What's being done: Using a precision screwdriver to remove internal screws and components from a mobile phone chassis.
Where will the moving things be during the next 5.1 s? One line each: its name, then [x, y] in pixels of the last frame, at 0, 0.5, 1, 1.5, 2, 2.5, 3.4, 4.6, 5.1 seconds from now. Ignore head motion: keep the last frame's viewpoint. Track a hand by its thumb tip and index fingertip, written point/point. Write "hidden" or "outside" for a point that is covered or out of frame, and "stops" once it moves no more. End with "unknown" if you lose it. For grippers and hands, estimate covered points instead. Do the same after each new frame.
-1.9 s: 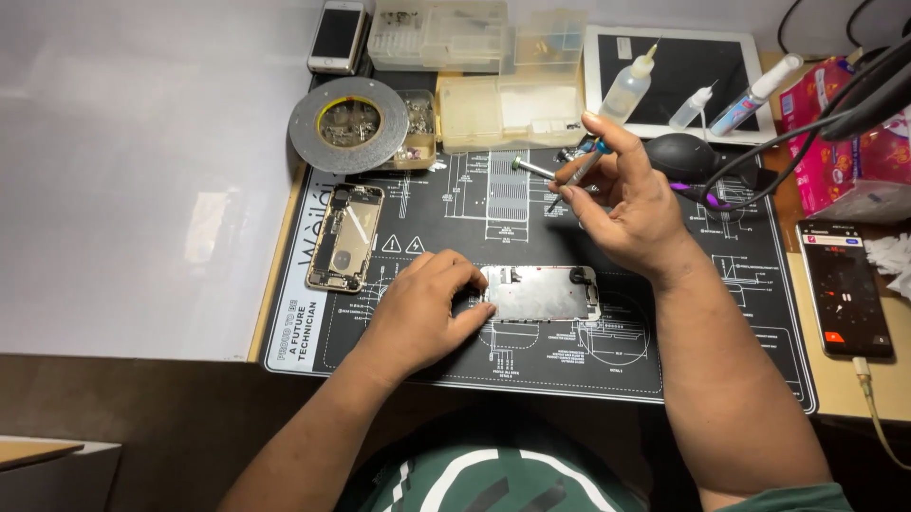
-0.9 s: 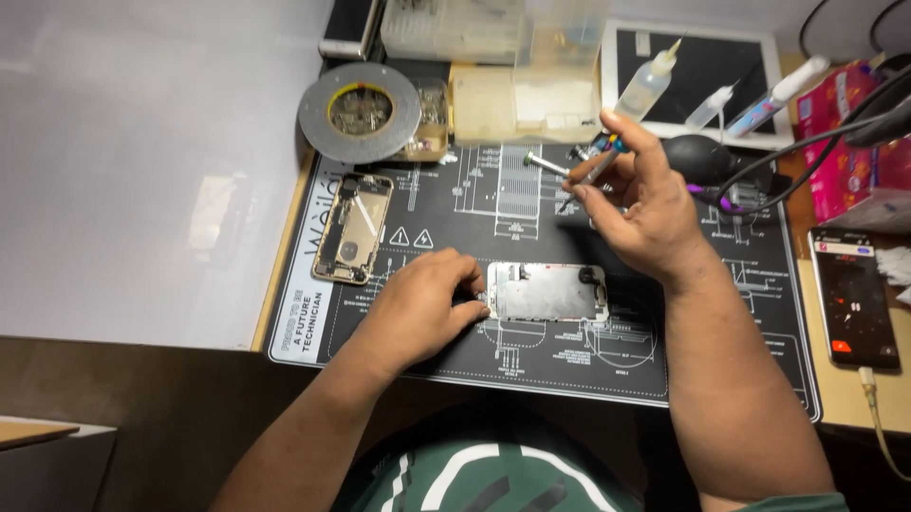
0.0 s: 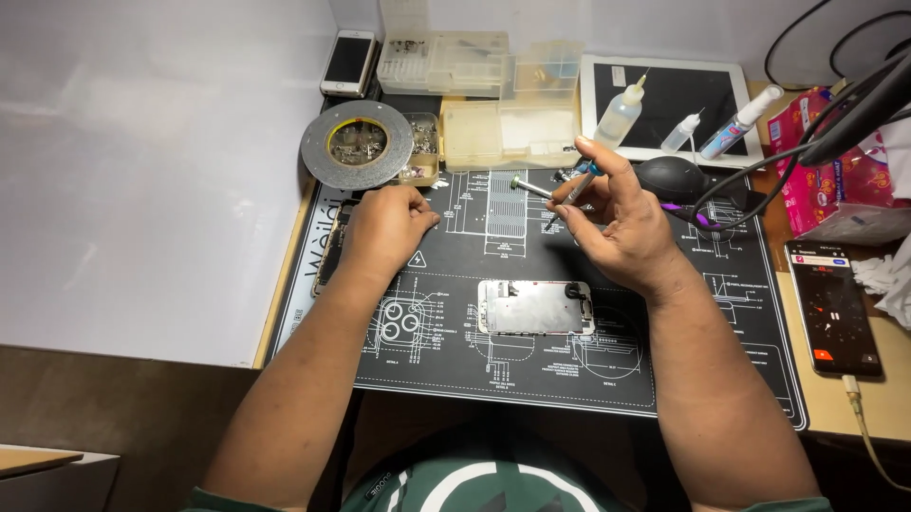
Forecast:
white phone screen assembly with metal backplate: [535, 306] [535, 306] [535, 306] [535, 306] [535, 306] [534, 306] [519, 291] [494, 293] [493, 295]
blue-capped precision screwdriver: [578, 189] [576, 189] [571, 192] [573, 193] [576, 191] [580, 186] [589, 176] [587, 217] [587, 217]
left hand: [427, 223]/[425, 215] [424, 226]/[426, 217] [433, 226]/[425, 226] [426, 221]/[415, 235] [407, 202]/[399, 215] [492, 291]/[465, 269] [493, 326]/[500, 254] [488, 334]/[461, 285] [489, 333]/[460, 284]
right hand: [564, 213]/[582, 138] [565, 213]/[580, 139] [561, 216]/[573, 141] [561, 215]/[574, 144] [563, 213]/[580, 140] [566, 214]/[593, 130] [575, 205]/[602, 123] [640, 196]/[634, 192] [620, 206]/[618, 188]

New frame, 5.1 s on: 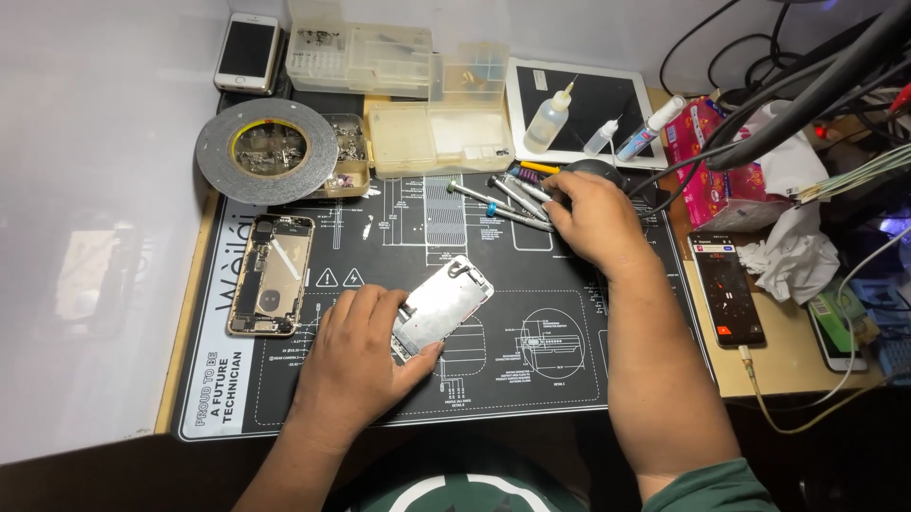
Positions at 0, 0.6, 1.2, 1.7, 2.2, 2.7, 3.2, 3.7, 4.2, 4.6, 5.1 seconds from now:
red-capped precision screwdriver: [537, 192] [542, 179] [537, 232] [520, 253] [514, 253] [502, 261] [506, 260] [510, 259] [509, 260] [521, 254] [526, 230]
right hand: [551, 207]/[547, 189] [557, 195]/[539, 188] [526, 244]/[523, 231] [512, 272]/[548, 210] [505, 269]/[531, 215] [499, 272]/[508, 232] [504, 277]/[517, 232] [503, 277]/[525, 227] [501, 279]/[525, 227] [508, 272]/[553, 212] [513, 255]/[498, 253]

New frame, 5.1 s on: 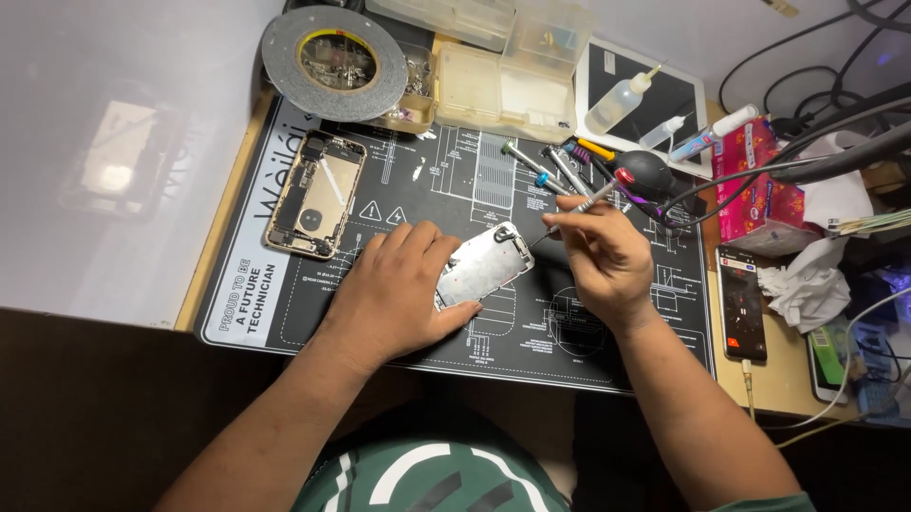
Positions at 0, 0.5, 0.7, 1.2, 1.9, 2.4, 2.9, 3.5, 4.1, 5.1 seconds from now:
red-capped precision screwdriver: [588, 203] [547, 125] [531, 115] [543, 114] [580, 208] [573, 224] [563, 233] stops
right hand: [567, 227]/[553, 221] [518, 176]/[529, 124] [507, 168]/[515, 114] [519, 160]/[534, 99] [562, 227]/[627, 161] [555, 243]/[607, 181] [551, 241]/[573, 206] [556, 234]/[568, 198] [558, 242]/[582, 193] [548, 248]/[582, 200]

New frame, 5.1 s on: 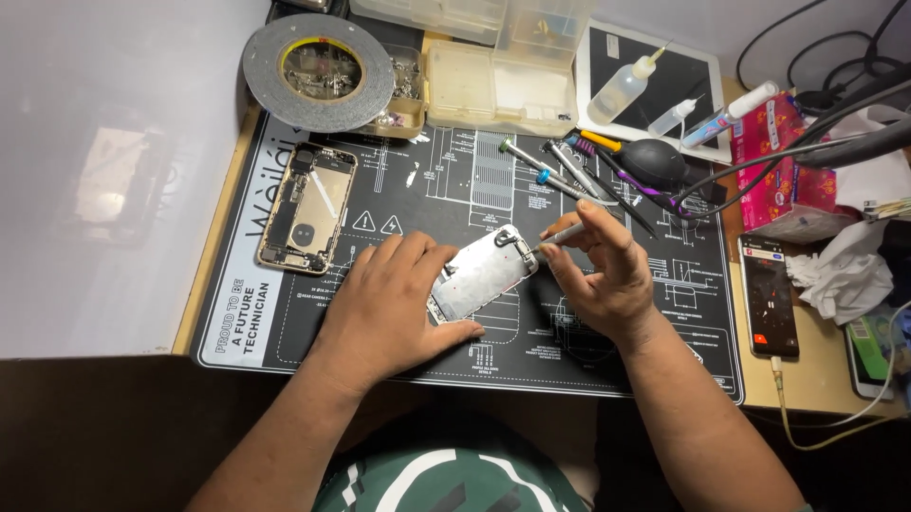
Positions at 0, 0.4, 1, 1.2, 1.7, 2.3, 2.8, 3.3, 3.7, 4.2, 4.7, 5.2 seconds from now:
red-capped precision screwdriver: [564, 235] [569, 229] [578, 225] [591, 206] [542, 105] [511, 99] [593, 186] [563, 207] [560, 207] [554, 215] stops
left hand: [483, 330]/[451, 253] [477, 321]/[452, 248] [474, 315]/[451, 231] [476, 319]/[452, 235] [473, 315]/[455, 234] [464, 317]/[453, 237] [471, 314]/[450, 252] stops
right hand: [549, 250]/[581, 199] [555, 246]/[591, 189] [559, 243]/[617, 178] [572, 228]/[649, 169] [519, 161]/[516, 105] [496, 160]/[490, 96] [572, 206]/[630, 134] [542, 229]/[607, 156] [540, 229]/[604, 155] [535, 234]/[587, 170] [543, 227]/[563, 172] [552, 220]/[569, 172]

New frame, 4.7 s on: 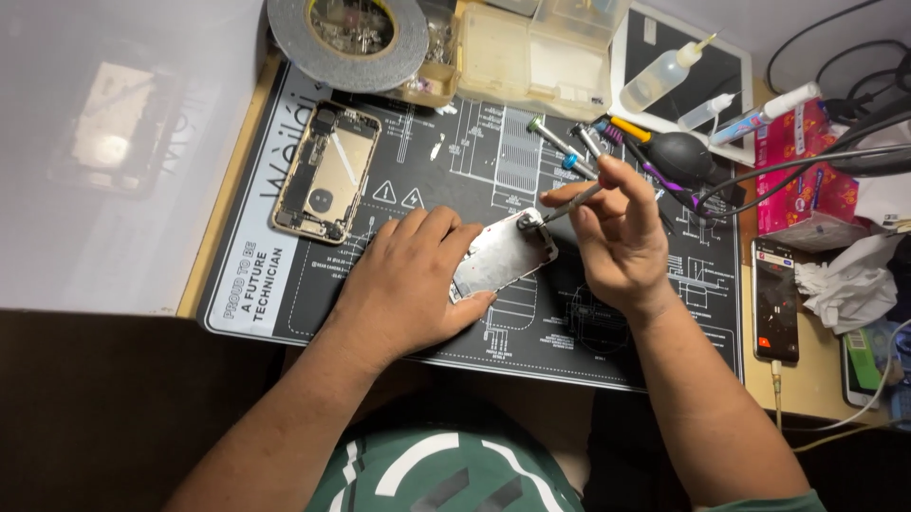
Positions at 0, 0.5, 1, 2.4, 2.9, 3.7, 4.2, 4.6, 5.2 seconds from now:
white phone screen assembly with metal backplate: [501, 253] [501, 252] [501, 254] [500, 254] [498, 256] [497, 257] [505, 271] stops
red-capped precision screwdriver: [575, 202] [581, 201] [581, 203] [614, 189] [583, 85] [569, 70] [631, 193] [606, 202] [595, 218]
left hand: [495, 299]/[472, 233] [493, 297]/[471, 230] [491, 297]/[474, 230] [489, 298]/[471, 230] [490, 299]/[471, 232] [491, 299]/[471, 233] [494, 322]/[478, 248] stops
right hand: [574, 213]/[604, 156] [583, 207]/[610, 158] [576, 211]/[609, 162] [585, 211]/[689, 155] [547, 137]/[554, 94] [542, 127]/[548, 64] [607, 210]/[704, 145] [585, 224]/[656, 152] [575, 233]/[614, 185]

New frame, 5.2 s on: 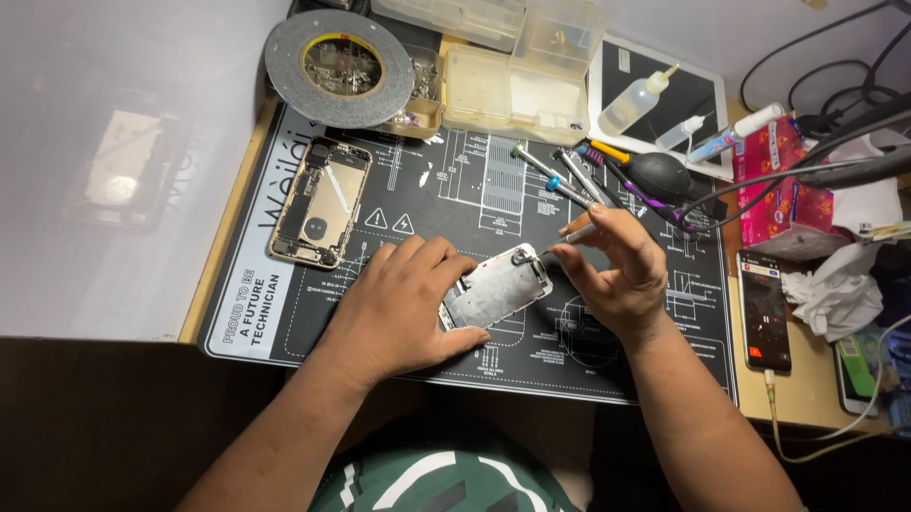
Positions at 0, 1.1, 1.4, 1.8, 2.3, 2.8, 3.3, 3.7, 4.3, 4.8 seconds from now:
left hand: [488, 337]/[469, 268] [486, 335]/[472, 266] [485, 336]/[472, 266] [489, 342]/[480, 239] [484, 339]/[478, 239] [483, 321]/[474, 217] [483, 328]/[474, 237] [483, 335]/[480, 241] [490, 324]/[473, 216] [480, 315]/[476, 225]
right hand: [559, 249]/[592, 203] [582, 236]/[604, 188] [579, 238]/[597, 200] [577, 240]/[597, 199] [568, 245]/[592, 205] [572, 242]/[599, 199] [573, 241]/[600, 196] [570, 243]/[594, 196] [569, 248]/[598, 197] [560, 250]/[599, 189]

